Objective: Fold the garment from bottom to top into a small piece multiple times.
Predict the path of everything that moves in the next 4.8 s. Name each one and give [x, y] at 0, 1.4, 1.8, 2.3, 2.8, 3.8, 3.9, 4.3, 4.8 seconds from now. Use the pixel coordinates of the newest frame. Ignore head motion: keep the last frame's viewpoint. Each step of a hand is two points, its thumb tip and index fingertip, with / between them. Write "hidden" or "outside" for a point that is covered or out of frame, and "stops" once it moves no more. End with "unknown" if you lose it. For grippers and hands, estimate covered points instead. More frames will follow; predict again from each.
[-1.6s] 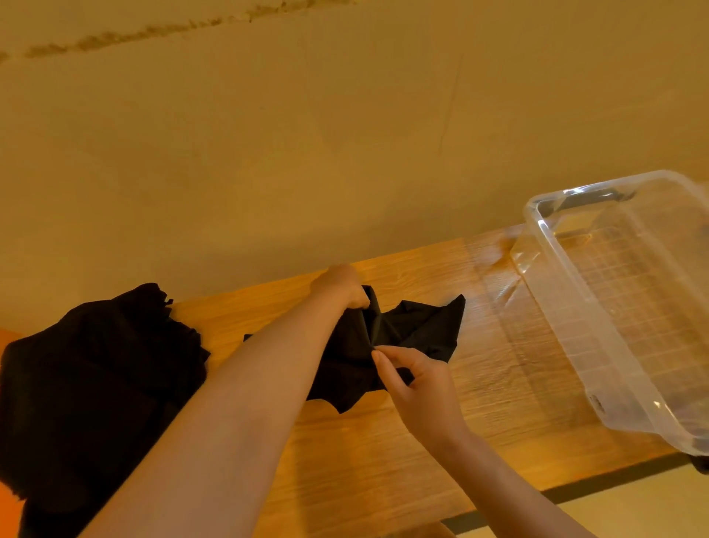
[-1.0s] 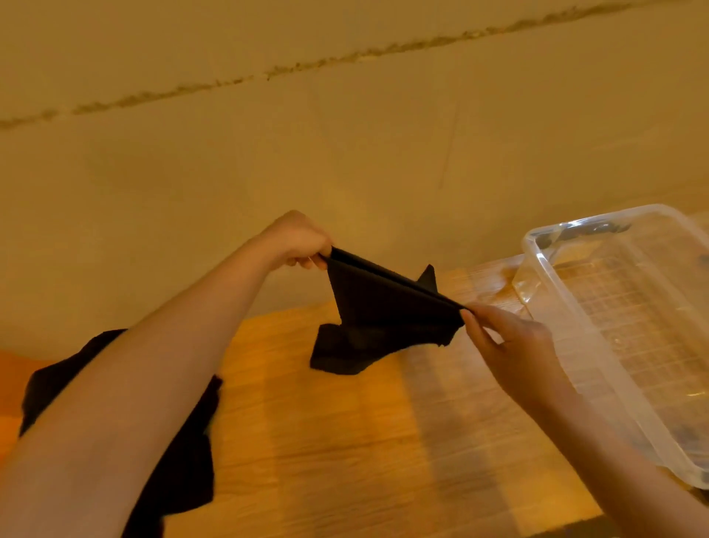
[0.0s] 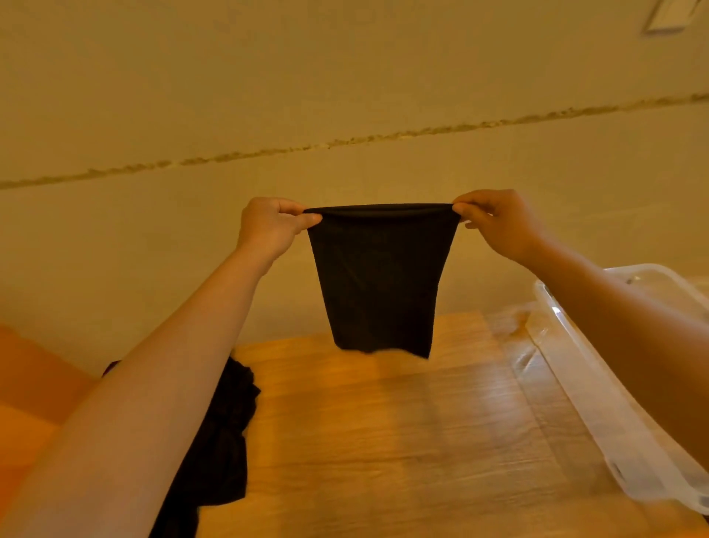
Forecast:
black garment: [381, 280] [394, 419] [405, 441] [406, 451] [406, 459] [400, 425] [400, 435] [400, 435] [402, 448]
left hand: [320, 212]/[309, 209] [390, 471]/[374, 434] [392, 502]/[371, 460] [389, 421]/[365, 387] [389, 379]/[375, 348] [402, 523]/[399, 474] outside/[392, 494] outside outside
right hand: [459, 204]/[449, 206] [411, 465]/[418, 423] [422, 486]/[433, 444] [407, 423]/[422, 385] [390, 373]/[399, 343] [439, 503]/[428, 459] [449, 528]/[437, 484] outside outside

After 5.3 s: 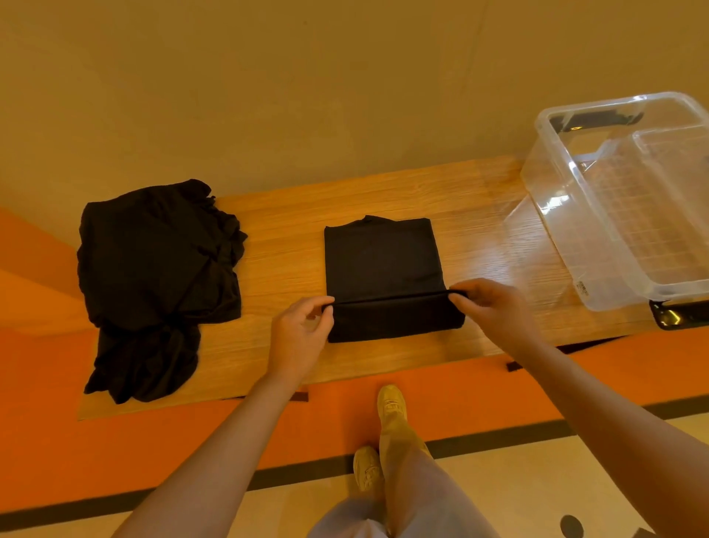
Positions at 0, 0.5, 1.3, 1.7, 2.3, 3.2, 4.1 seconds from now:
left hand: [328, 308]/[332, 295] [332, 281]/[328, 275] [371, 303]/[354, 281] [343, 232]/[339, 215] [349, 225]/[347, 220] [334, 280]/[339, 270] [374, 291]/[365, 267]
right hand: [455, 297]/[450, 289] [443, 271]/[448, 268] [418, 295]/[434, 265] [422, 233]/[417, 211] [411, 227]/[414, 219] [429, 264]/[418, 253] [388, 285]/[389, 264]

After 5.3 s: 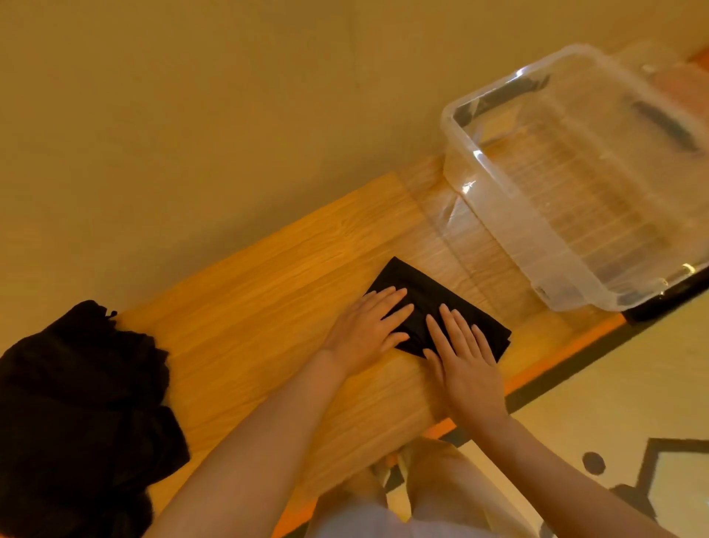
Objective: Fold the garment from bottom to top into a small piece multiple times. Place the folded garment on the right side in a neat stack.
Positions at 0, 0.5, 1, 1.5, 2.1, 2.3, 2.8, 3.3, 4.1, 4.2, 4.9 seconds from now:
black garment: [434, 313] [507, 307] [524, 296] [516, 290] [475, 299] [475, 299] hidden hidden hidden hidden hidden
black sleeveless top: [75, 408] [75, 408] [75, 408] [75, 408] [75, 408] [75, 408] [75, 408] [85, 406] [61, 434] [55, 441] [43, 450]
left hand: [406, 332]/[407, 305] [460, 321]/[475, 294] [468, 302]/[497, 278] [447, 309]/[458, 282] [287, 374]/[281, 353] [223, 419]/[217, 400] [92, 518]/[42, 506] [41, 536]/[60, 518] outside outside outside
right hand: [426, 347]/[434, 317] [483, 342]/[499, 315] [495, 327]/[511, 305] [479, 318]/[484, 302] [323, 344]/[318, 329] [265, 384]/[266, 370] [172, 466]/[147, 452] [139, 479]/[110, 469] outside outside outside

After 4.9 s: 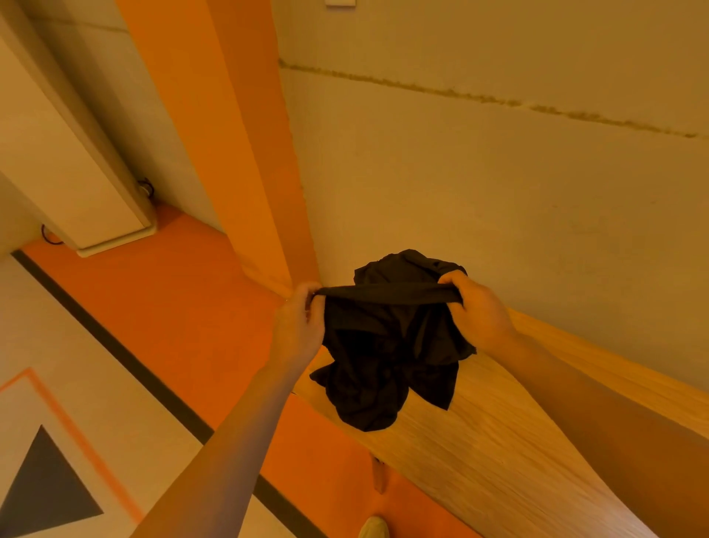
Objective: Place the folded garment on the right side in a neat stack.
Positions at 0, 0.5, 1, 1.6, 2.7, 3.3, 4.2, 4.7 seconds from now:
black sleeveless top: [393, 311] [380, 322] [390, 308] [382, 294] [394, 307] [419, 330] [409, 332] [421, 318]
left hand: [324, 292]/[331, 292] [377, 231]/[376, 255] [356, 279]/[362, 270] [271, 263]/[280, 258] [245, 250]/[264, 241] [415, 293]/[415, 281] [396, 282]/[398, 281] [395, 299]/[409, 279]
right hand: [447, 295]/[437, 282] [368, 287]/[371, 270] [418, 266]/[409, 259] [470, 241]/[461, 237] [503, 300]/[497, 307] [427, 283]/[436, 292] [442, 305]/[435, 281] [454, 281]/[444, 276]

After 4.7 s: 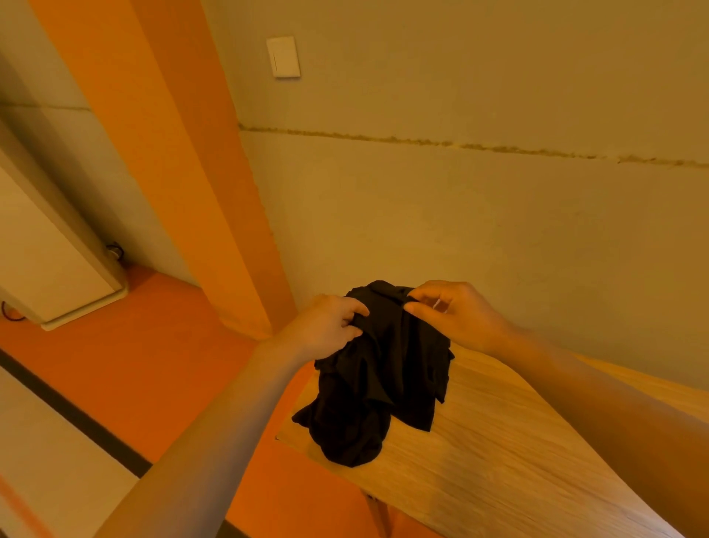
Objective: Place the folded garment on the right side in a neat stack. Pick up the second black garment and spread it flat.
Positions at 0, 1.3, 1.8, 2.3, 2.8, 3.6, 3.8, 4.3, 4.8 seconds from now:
black sleeveless top: [388, 344] [451, 289] [575, 211] [655, 205] outside [668, 420] [628, 481] [602, 529] [597, 489]
left hand: [359, 330]/[371, 309] [482, 202]/[486, 202] [585, 21]/[589, 23] [516, 64]/[511, 67] [564, 68]/[555, 64] [481, 370]/[478, 360] [432, 454]/[453, 462] outside [437, 497]/[447, 502]
right hand: [407, 305]/[398, 302] [489, 217]/[476, 219] outside outside outside outside outside outside outside

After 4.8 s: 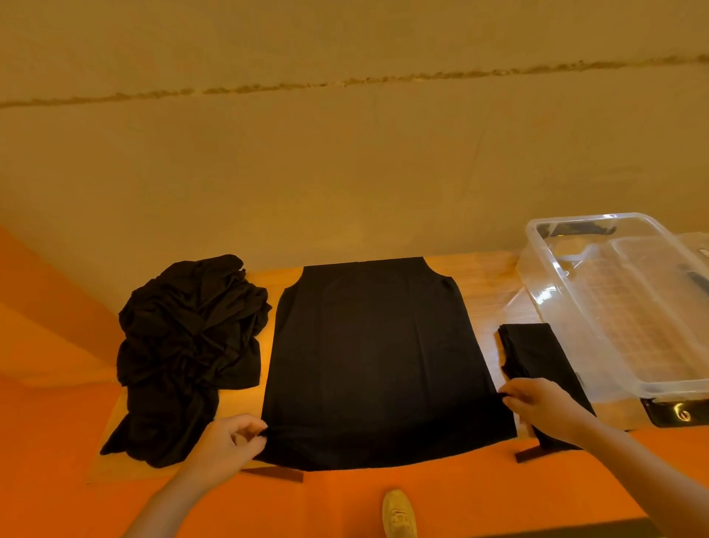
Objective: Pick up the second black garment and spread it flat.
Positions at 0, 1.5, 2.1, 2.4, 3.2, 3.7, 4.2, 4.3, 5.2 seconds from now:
black sleeveless top: [379, 361] [379, 348] [384, 345] [385, 347] [387, 358] [390, 339] [386, 311] [388, 316] [386, 374]
left hand: [264, 438]/[272, 437] [313, 318]/[291, 297] [315, 319]/[300, 299] [349, 364]/[347, 336] [294, 389]/[292, 384] [280, 369]/[288, 359] [292, 255]/[287, 255] [302, 262]/[291, 255] [340, 397]/[316, 374]
right hand: [506, 402]/[500, 403] [434, 300]/[447, 281] [439, 303]/[458, 283] [433, 353]/[433, 327] [491, 366]/[486, 360] [519, 343]/[507, 340] [469, 245]/[470, 244] [460, 256]/[464, 247] [447, 376]/[446, 348]

